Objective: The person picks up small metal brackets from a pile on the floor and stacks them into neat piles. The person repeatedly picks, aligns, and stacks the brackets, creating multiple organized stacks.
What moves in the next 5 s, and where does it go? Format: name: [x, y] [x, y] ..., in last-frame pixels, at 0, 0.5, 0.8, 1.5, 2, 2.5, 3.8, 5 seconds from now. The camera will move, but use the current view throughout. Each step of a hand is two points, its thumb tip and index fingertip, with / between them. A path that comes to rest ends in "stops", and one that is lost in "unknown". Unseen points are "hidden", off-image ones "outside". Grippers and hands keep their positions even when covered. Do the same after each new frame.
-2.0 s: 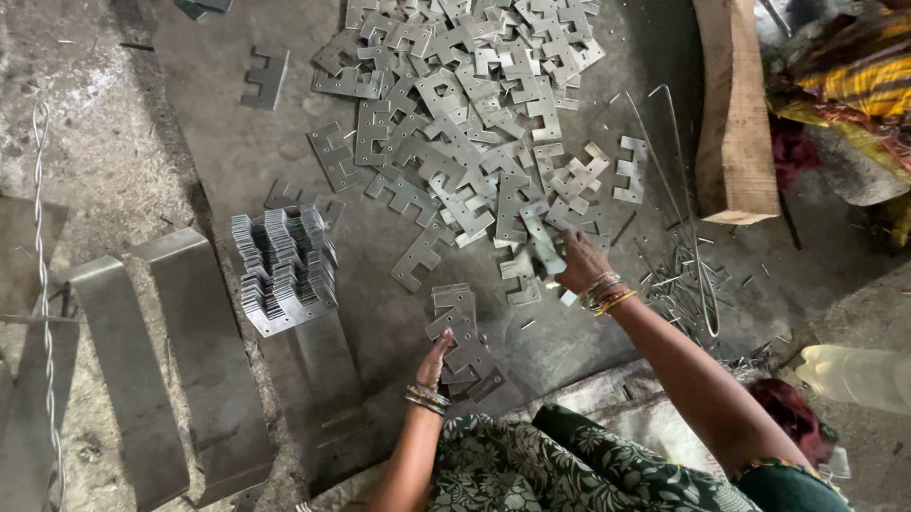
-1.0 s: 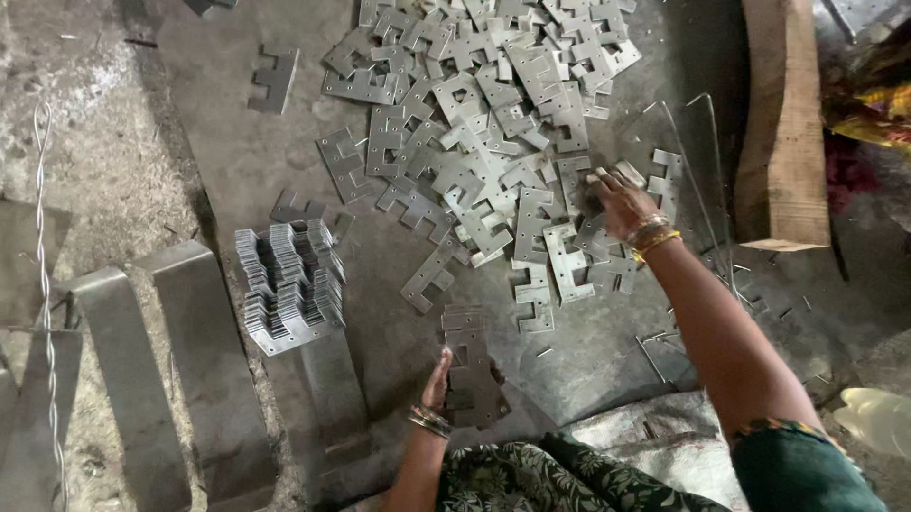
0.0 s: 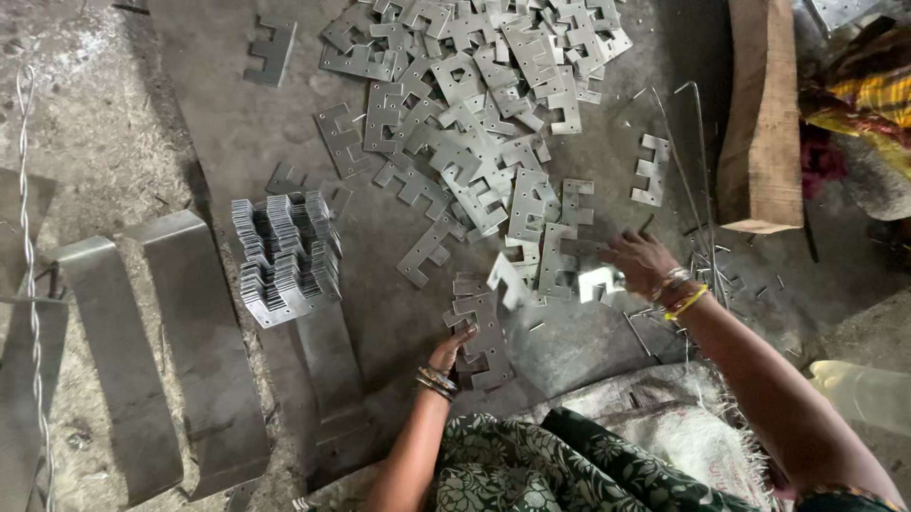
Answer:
E-shaped metal bracket: [526, 274] [526, 274] [526, 274] [526, 274] [526, 274] hidden [524, 285] [510, 317]
left hand: [473, 324]/[482, 319] [462, 321]/[480, 317] [464, 324]/[469, 313] [469, 332]/[471, 318] [445, 330]/[467, 323] [451, 324]/[475, 322] [447, 319]/[473, 311] [431, 340]/[458, 323]
right hand: [617, 282]/[595, 261] [564, 273]/[577, 262] [559, 256]/[572, 234] [533, 298]/[545, 253] [598, 266]/[580, 233] [575, 282]/[572, 265] [520, 285]/[529, 257] [526, 325]/[508, 294]

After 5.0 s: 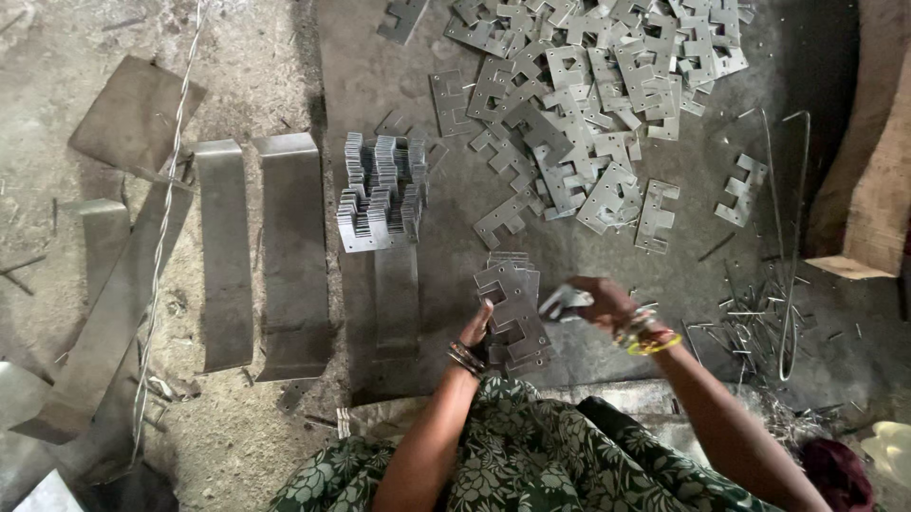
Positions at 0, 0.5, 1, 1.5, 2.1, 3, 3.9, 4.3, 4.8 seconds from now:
small stack of metal brackets: [514, 311] [519, 315] [569, 322] [552, 319] [561, 323] [387, 303] [397, 235] hidden hidden
left hand: [487, 302]/[513, 297] [512, 313]/[517, 297] [557, 340]/[575, 289] [548, 314]/[512, 269] [561, 341]/[533, 271] [385, 335]/[376, 269] [353, 209]/[347, 190] [338, 153]/[353, 149] [414, 211]/[398, 191]
right hand: [580, 312]/[569, 279] [552, 315]/[559, 276] [562, 335]/[584, 292] [565, 336]/[579, 289] [573, 351]/[592, 301] [427, 318]/[414, 284] [400, 256]/[435, 181] [384, 182]/[430, 139] [529, 238]/[538, 209]

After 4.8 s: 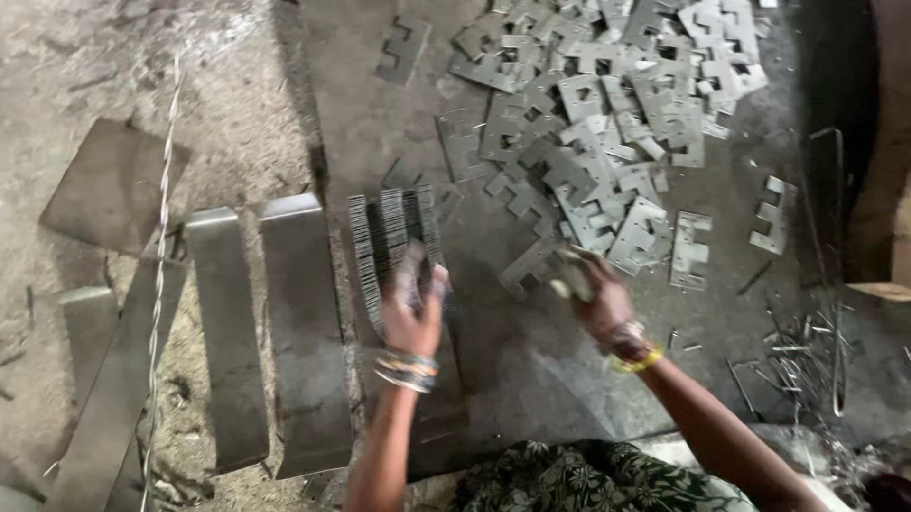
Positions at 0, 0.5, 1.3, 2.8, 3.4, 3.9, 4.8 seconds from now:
bent wire double hook: [828, 263] [813, 260] [796, 89] [834, 209] [813, 298] [826, 335] [848, 292]
left hand: [440, 278]/[419, 253] [551, 322]/[519, 269] [566, 351]/[521, 309] [574, 355]/[527, 308] [574, 359]/[531, 309] [525, 313]/[508, 303] [549, 356]/[537, 338]
right hand: [558, 285]/[566, 253] [806, 361]/[844, 341] [773, 123]/[804, 106] [789, 240]/[797, 230] [774, 373]/[804, 349] [790, 409]/[821, 383] [703, 375]/[733, 353]

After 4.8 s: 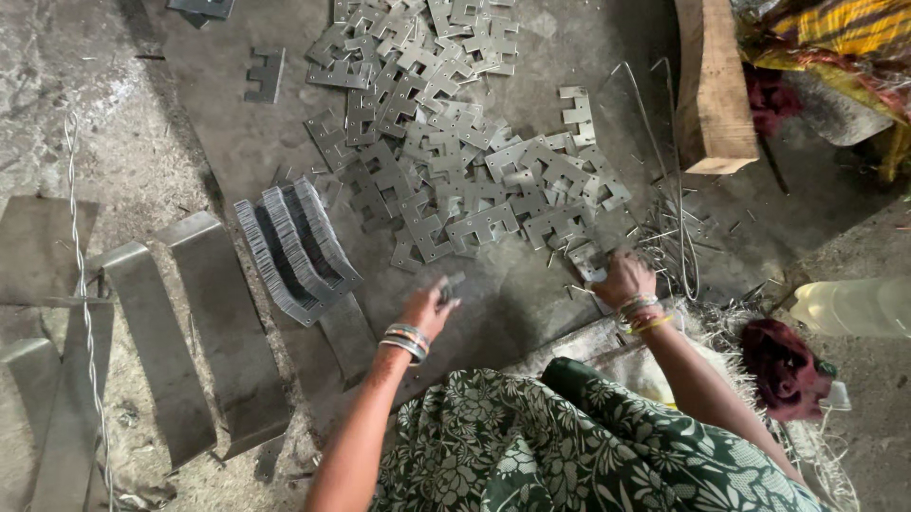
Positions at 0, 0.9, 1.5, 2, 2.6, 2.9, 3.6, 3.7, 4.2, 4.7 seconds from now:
small stack of metal brackets: [453, 289] [485, 301] [481, 282] [484, 277] [477, 275] [466, 279] [448, 301] [453, 306] [443, 308] [450, 301]
left hand: [457, 302]/[445, 290] [480, 277]/[499, 280] [480, 269]/[471, 259] [471, 259]/[495, 262] [447, 251]/[483, 256] [446, 265]/[461, 269] [429, 282]/[437, 283] [431, 282]/[444, 283] [425, 285]/[438, 287] [432, 280]/[444, 285]
right hand: [593, 282]/[614, 257] [601, 251]/[593, 245] [562, 232]/[546, 230] [559, 181]/[557, 152] [537, 216]/[516, 201] [525, 223]/[537, 194] [498, 240]/[489, 219] [483, 239]/[470, 219] [490, 234]/[490, 196] [491, 260]/[502, 225]

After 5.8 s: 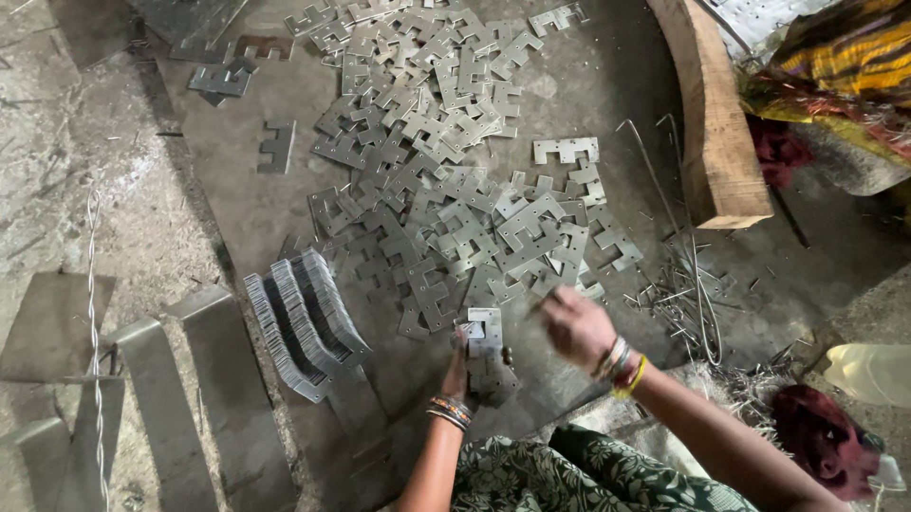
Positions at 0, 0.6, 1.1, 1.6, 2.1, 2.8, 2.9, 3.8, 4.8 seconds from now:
small stack of metal brackets: [488, 356] [487, 362] [483, 361] [487, 366] [479, 373] [495, 364] [498, 370] [498, 367] [485, 361]
left hand: [456, 341]/[473, 319] [470, 335]/[485, 334] [439, 332]/[449, 323] [448, 339]/[473, 332] [448, 345]/[479, 342] [488, 350]/[498, 344] [484, 346]/[498, 341] [478, 334]/[483, 320] [476, 365]/[473, 343]
right hand: [557, 289]/[540, 285] [583, 280]/[582, 265] [537, 274]/[519, 248] [531, 300]/[514, 269] [553, 246]/[548, 246] [583, 298]/[574, 276] [578, 306]/[570, 290] [527, 366]/[530, 324] [566, 331]/[556, 318]

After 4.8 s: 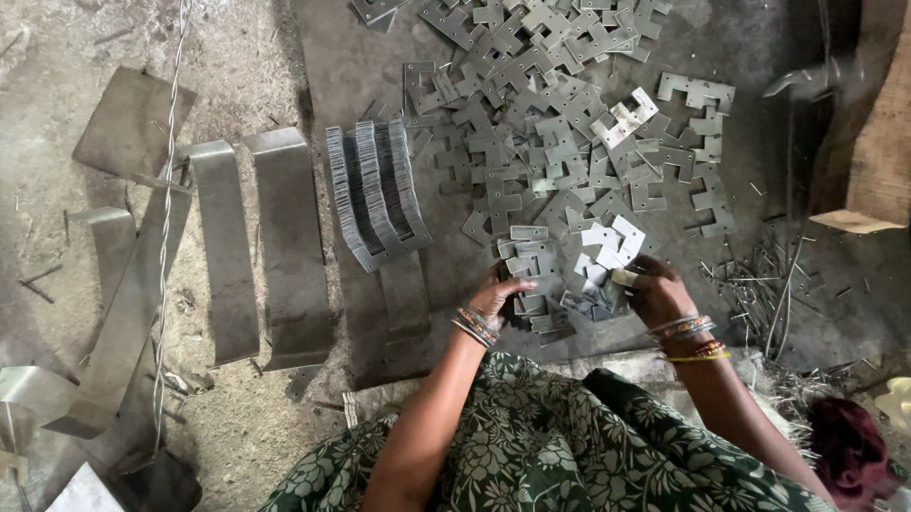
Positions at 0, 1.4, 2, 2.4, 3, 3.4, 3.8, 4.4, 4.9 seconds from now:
small stack of metal brackets: [535, 284] [532, 294] [511, 302] [510, 300] [507, 299] [490, 290] [571, 295] [544, 288] [537, 296]
shiny notched metal bracket: [615, 249] [580, 277] [615, 213] [610, 211] [538, 216] outside hidden hidden hidden
left hand: [527, 284]/[527, 264] [519, 269]/[535, 275] [500, 267]/[525, 279] [495, 277]/[513, 287] [501, 266]/[512, 255] [494, 270]/[498, 249] [554, 300]/[564, 281] [488, 262]/[504, 246] [424, 246]/[388, 238]
right hand: [628, 279]/[621, 264] [564, 286]/[560, 270] [636, 243]/[642, 227] [625, 245]/[625, 229] [514, 198]/[513, 180] [267, 229]/[205, 175] [569, 311]/[574, 265] [556, 307]/[576, 266] [559, 313]/[559, 284]

